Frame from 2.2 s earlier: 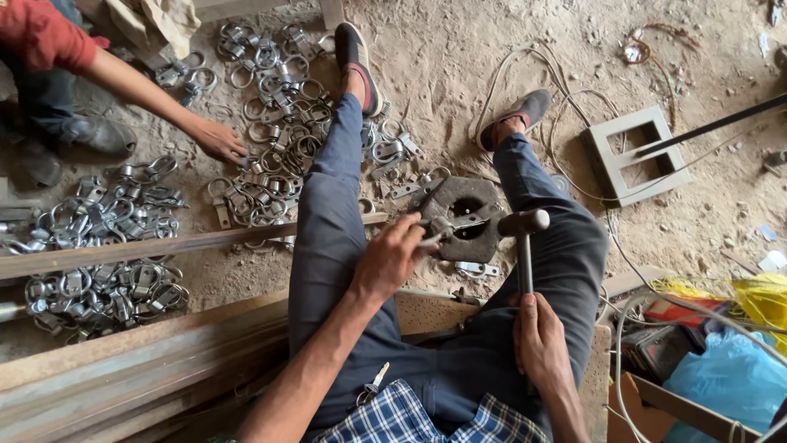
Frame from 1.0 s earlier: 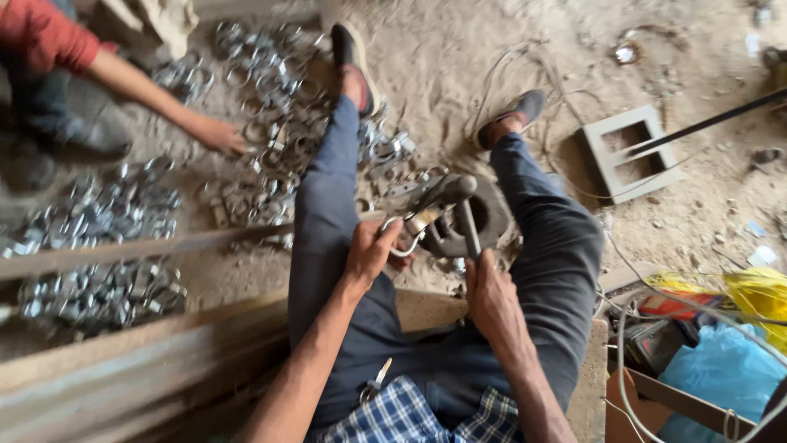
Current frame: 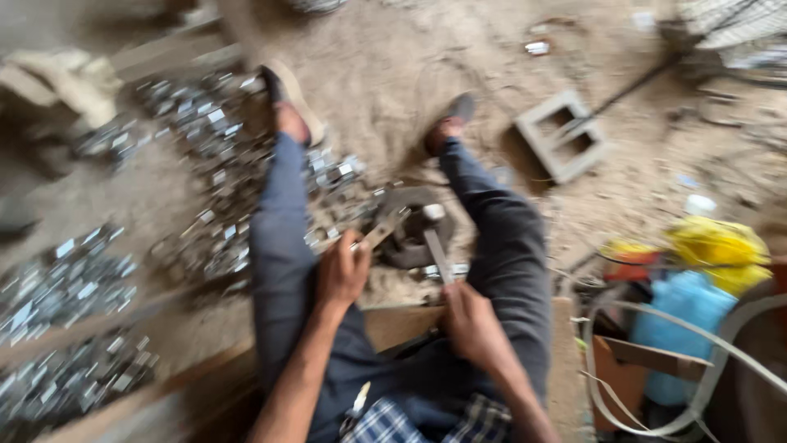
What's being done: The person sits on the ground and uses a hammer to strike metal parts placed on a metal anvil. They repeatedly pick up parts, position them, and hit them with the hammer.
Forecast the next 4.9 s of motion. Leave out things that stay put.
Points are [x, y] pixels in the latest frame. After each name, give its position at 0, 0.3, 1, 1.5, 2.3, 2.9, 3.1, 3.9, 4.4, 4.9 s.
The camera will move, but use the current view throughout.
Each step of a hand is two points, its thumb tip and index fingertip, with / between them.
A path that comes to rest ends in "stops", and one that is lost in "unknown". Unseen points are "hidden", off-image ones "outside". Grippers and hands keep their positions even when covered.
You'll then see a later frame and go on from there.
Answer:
metal-handled hammer: [439, 256] [431, 262] [433, 280] stops
steel ring with clamp: [364, 244] [340, 272] [344, 285] [339, 287] [341, 311] [371, 368] [374, 394] [362, 425] [352, 353] [344, 297]
small flat metal plate: [390, 223] [386, 237] [377, 269] [366, 263] [380, 279] [398, 356] [404, 382] [401, 410] [389, 347] [418, 320]
left hand: [363, 241]/[358, 241] [338, 237]/[338, 254] [357, 261]/[360, 279] [342, 256]/[351, 269] [362, 275]/[362, 298] [386, 369]/[388, 383] [393, 401]/[390, 415] [376, 433]/outside [385, 358]/[377, 335] [354, 305]/[362, 306]
right hand: [449, 282]/[443, 293] [433, 281]/[442, 276] [395, 277]/[386, 256] [378, 266]/[374, 255] [393, 280]/[399, 276] [408, 348]/[425, 354] [416, 374]/[433, 373] [410, 403]/[424, 412] [399, 349]/[408, 348] [427, 307]/[420, 342]

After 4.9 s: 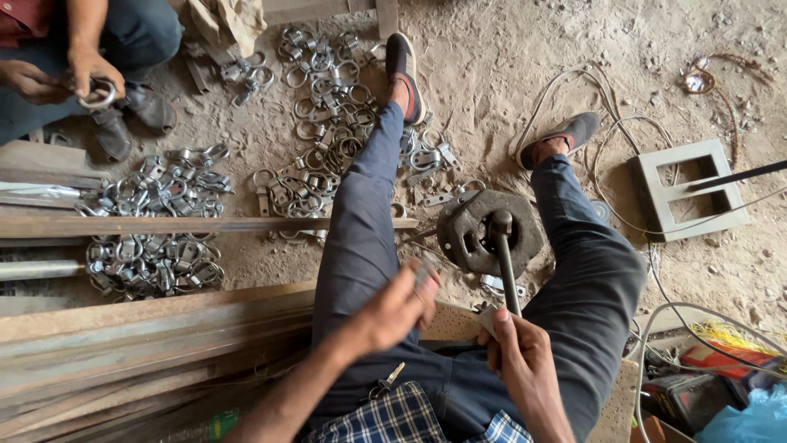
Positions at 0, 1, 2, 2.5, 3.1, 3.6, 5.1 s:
small flat metal plate: [489, 320] [594, 257] hidden hidden hidden hidden [667, 291]
left hand: [432, 283]/[438, 287] [470, 249]/[451, 208] [467, 238]/[442, 204] [476, 245]/[466, 201] [477, 240]/[456, 199] [466, 227]/[452, 188] [463, 230]/[459, 212]
right hand: [504, 310]/[484, 342] [577, 263]/[567, 262] [533, 228]/[508, 222] [532, 226]/[509, 219] [536, 233]/[520, 226] [536, 244]/[526, 241] [660, 298]/[662, 292]

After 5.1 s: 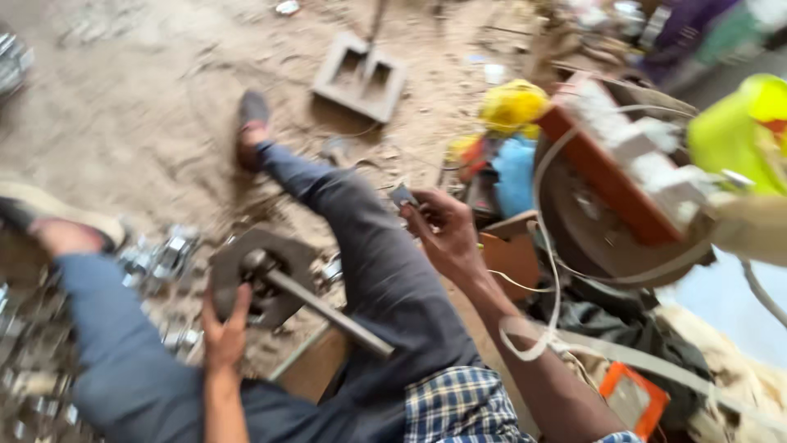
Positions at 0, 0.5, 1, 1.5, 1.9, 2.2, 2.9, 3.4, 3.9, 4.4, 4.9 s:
small flat metal plate: [405, 198] [593, 184] [577, 196] hidden hidden hidden hidden hidden hidden hidden hidden
steel ring with clamp: [334, 260] [334, 260] [334, 260] [334, 260] [334, 260] [334, 260] [334, 260] [325, 245] [314, 228] [302, 210] [342, 245]
left hand: [243, 291]/[225, 276] [238, 288]/[227, 275] [240, 288]/[230, 277] [240, 288]/[227, 273] [243, 277]/[231, 259] [240, 279]/[225, 256] [239, 287]/[209, 261] [235, 284]/[198, 259] [232, 281]/[201, 259] [206, 285]/[199, 267] [215, 290]/[195, 274]
right hand: [405, 209]/[403, 201] [591, 193]/[599, 177] [578, 208]/[591, 199] [574, 205]/[598, 195] [529, 211]/[535, 206] [478, 221]/[485, 213] [300, 201]/[303, 195] [322, 227]/[325, 222] [313, 235]/[312, 229] [313, 210]/[310, 203] [334, 227]/[323, 224]

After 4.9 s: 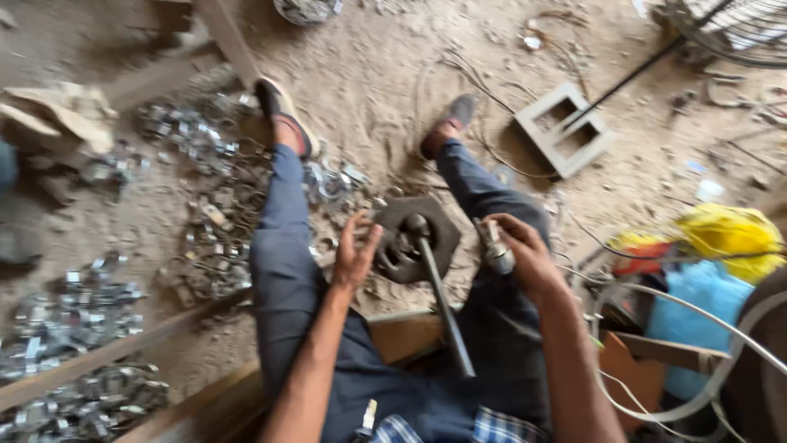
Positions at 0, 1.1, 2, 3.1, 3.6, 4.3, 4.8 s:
steel ring with clamp: [494, 249] [427, 243] [407, 259] [411, 256] [418, 260] [409, 261] [426, 243]
left hand: [377, 229]/[365, 211] [378, 219]/[378, 207] [427, 262]/[424, 220] [412, 209]/[390, 194] [415, 202]/[406, 200] [389, 198]/[401, 200] [398, 201]/[392, 186]
right hand: [494, 231]/[484, 225] [419, 239]/[404, 231] [421, 238]/[422, 228] [409, 250]/[417, 238] [430, 233]/[445, 222] [461, 200]/[401, 160] [358, 244]/[318, 204]

